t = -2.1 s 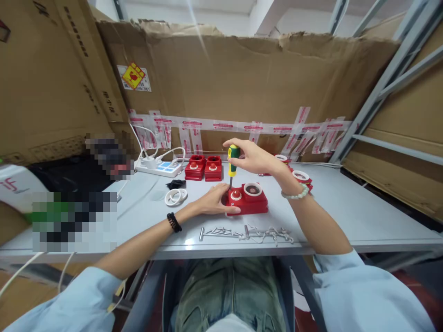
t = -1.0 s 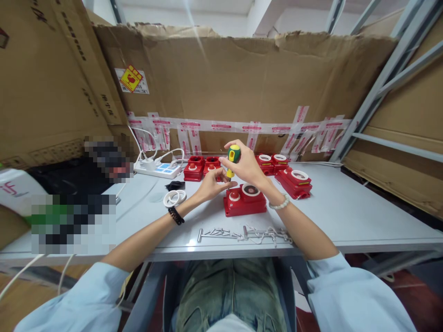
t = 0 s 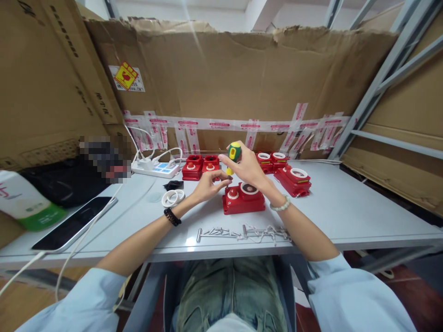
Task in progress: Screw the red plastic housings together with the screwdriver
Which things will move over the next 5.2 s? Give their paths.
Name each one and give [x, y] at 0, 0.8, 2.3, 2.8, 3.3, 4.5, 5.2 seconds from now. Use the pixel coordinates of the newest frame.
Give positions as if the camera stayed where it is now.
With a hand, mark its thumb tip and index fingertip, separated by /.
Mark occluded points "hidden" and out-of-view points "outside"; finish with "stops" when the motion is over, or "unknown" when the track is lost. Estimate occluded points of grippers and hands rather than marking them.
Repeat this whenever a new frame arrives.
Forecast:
green and yellow screwdriver: [232, 161] [247, 150] [235, 171] [233, 173] [233, 171] [233, 173] [227, 171]
red housing cover: [243, 195] [243, 195] [243, 195] [243, 195] [243, 195] [231, 196] [229, 196]
red housing base plate: [244, 207] [244, 207] [244, 207] [244, 207] [244, 207] [230, 205] [228, 205]
left hand: [234, 181]/[229, 183] [228, 182]/[226, 183] [234, 209]/[234, 192] [233, 209]/[235, 192] [235, 192]/[233, 196] [236, 195]/[236, 193] [236, 195]/[233, 191]
right hand: [220, 156]/[229, 154] [239, 137]/[248, 141] [226, 164]/[230, 158] [223, 171]/[220, 156] [224, 170]/[223, 152] [226, 170]/[220, 154] [220, 170]/[221, 154]

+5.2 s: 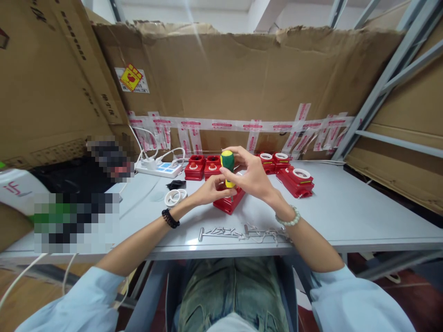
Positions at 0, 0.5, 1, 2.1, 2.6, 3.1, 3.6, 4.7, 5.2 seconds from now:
green and yellow screwdriver: [228, 171] [234, 169] [238, 169] [247, 169] [247, 170] [247, 169] [247, 167] [267, 154] [254, 157]
red housing cover: [230, 196] [232, 194] [233, 195] [237, 195] [238, 192] [238, 192] [238, 192] [238, 192] [237, 188]
left hand: [237, 195]/[235, 191] [236, 194]/[230, 192] [241, 192]/[238, 195] [252, 195]/[245, 189] [251, 195]/[247, 190] [251, 193]/[244, 194] [247, 202]/[243, 200] [245, 227]/[240, 223] [242, 205]/[235, 171]
right hand: [222, 170]/[223, 154] [225, 167]/[227, 153] [227, 166]/[228, 154] [237, 165]/[238, 153] [237, 166]/[238, 154] [238, 165]/[238, 154] [237, 163]/[238, 154] [256, 144]/[258, 134] [247, 159]/[246, 153]

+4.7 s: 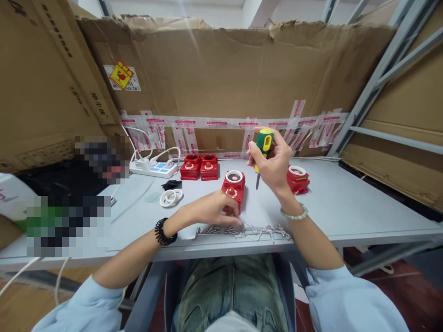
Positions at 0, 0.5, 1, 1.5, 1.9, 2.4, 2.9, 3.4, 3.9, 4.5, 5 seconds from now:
green and yellow screwdriver: [262, 152] [249, 155] [250, 156] [268, 150] [267, 150] [265, 152] [263, 152] [255, 154] [250, 157] [240, 163] [243, 161]
red housing cover: [233, 187] [233, 187] [221, 175] [241, 147] [239, 146] [238, 148] [236, 149] [231, 162] [228, 167] [221, 162] [225, 161]
red housing base plate: [233, 200] [233, 201] [223, 196] stops
white plastic ring: [235, 176] [234, 176] [226, 167] [250, 139] [249, 139] [247, 141] [245, 142] [238, 153] [228, 162] [213, 159] [217, 160]
black square insert: hidden hidden [228, 183] [228, 183] [225, 177] [173, 181] stops
left hand: [242, 225]/[236, 222] [239, 203]/[231, 169] [221, 185]/[222, 159] [222, 171]/[216, 158] [230, 181]/[228, 177] [180, 179]/[175, 177] [159, 192]/[156, 186] [208, 186]/[206, 174] [232, 168]/[237, 152] [214, 156]/[221, 150] [220, 158]/[215, 167]
right hand: [250, 142]/[253, 132] [243, 157]/[242, 152] [238, 158]/[241, 153] [245, 149]/[256, 138] [244, 149]/[256, 139] [242, 151]/[254, 140] [240, 152]/[252, 141] [236, 162]/[244, 150] [232, 174]/[234, 145] [227, 176]/[224, 147] [232, 175]/[225, 146]

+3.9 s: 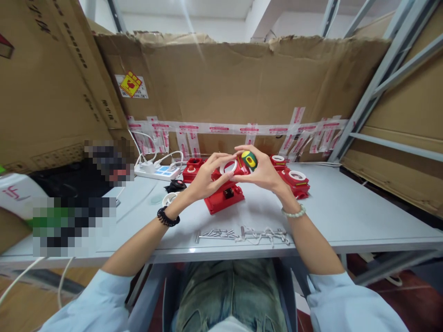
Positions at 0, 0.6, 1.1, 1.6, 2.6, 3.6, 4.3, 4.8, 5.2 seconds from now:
green and yellow screwdriver: [250, 161] [241, 167] [244, 165] [245, 165] [247, 164] [234, 176] [240, 169] stops
red housing cover: [229, 171] [223, 166] [227, 165] [229, 163] [228, 162] [217, 177] [224, 167] [229, 161] [228, 160]
white plastic ring: [229, 166] [215, 163] [219, 164] [221, 162] [220, 163] [208, 174] [215, 166] [176, 190] [164, 204]
left hand: [233, 172]/[238, 157] [216, 159]/[222, 154] [222, 162]/[216, 171] [216, 162]/[223, 152] [223, 174]/[224, 153] [210, 157]/[214, 182] [214, 160]/[220, 161] [182, 191]/[180, 183] [175, 208]/[174, 192]
right hand: [233, 177]/[235, 150] [228, 180]/[225, 152] [233, 178]/[227, 151] [232, 178]/[230, 149] [229, 180]/[233, 148] [233, 184]/[215, 163] [231, 181]/[225, 153] [231, 177]/[233, 148] [228, 178]/[233, 148]

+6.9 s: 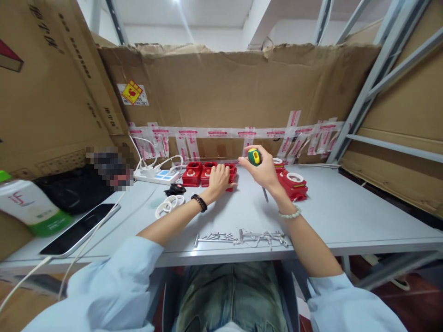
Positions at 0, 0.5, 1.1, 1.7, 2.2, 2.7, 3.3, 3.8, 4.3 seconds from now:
green and yellow screwdriver: [257, 161] [270, 154] [298, 175] [237, 186] [251, 182] [249, 182] [246, 183] [246, 186] [234, 202]
red housing base plate: [228, 184] [221, 178] stops
red housing with white ring: [293, 185] [293, 185] [288, 186] [227, 199] [219, 188] [219, 184] [220, 185] [214, 183] [206, 176]
left hand: [237, 182]/[227, 171] [231, 180]/[226, 168] [214, 194]/[209, 185] [229, 212]/[231, 179] [223, 200]/[221, 177] [223, 197]/[220, 173] [222, 199]/[220, 175] [218, 194]/[215, 173] [211, 185]/[205, 165]
right hand: [239, 159]/[245, 152] [257, 152]/[260, 149] [286, 186]/[296, 179] [231, 208]/[227, 189] [238, 186]/[247, 190] [237, 187]/[243, 192] [237, 192]/[243, 193] [240, 193]/[242, 191] [233, 209]/[230, 205]

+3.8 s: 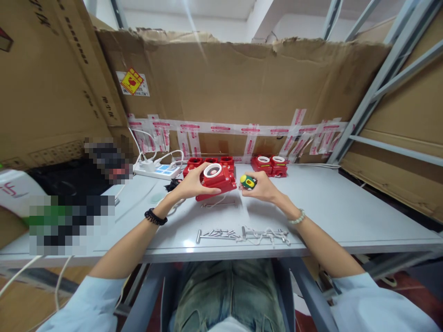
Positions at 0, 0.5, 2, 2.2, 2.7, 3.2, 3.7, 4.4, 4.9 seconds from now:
green and yellow screwdriver: [249, 184] [236, 199] [273, 219] [276, 223] [252, 169] [247, 171] [245, 172] [241, 173] [240, 172]
red housing with white ring: [217, 180] [209, 172] [210, 177] [213, 181] [221, 200] stops
small bunch of screws and wall plugs: [217, 203] [218, 203] [267, 230] [266, 236] hidden hidden hidden hidden hidden
left hand: [221, 191]/[218, 169] [214, 182]/[207, 161] [215, 187]/[211, 166] [218, 191]/[215, 171] [230, 211]/[231, 185] [234, 209]/[236, 185] [234, 209]/[236, 185] [234, 209]/[235, 187] [243, 193]/[244, 193]
right hand: [243, 190]/[244, 189] [235, 206]/[232, 203] [279, 228]/[280, 224] [281, 233]/[280, 229] [243, 151]/[248, 155] [240, 154]/[246, 159] [236, 157]/[242, 161] [231, 165]/[230, 158] [232, 167]/[232, 155]

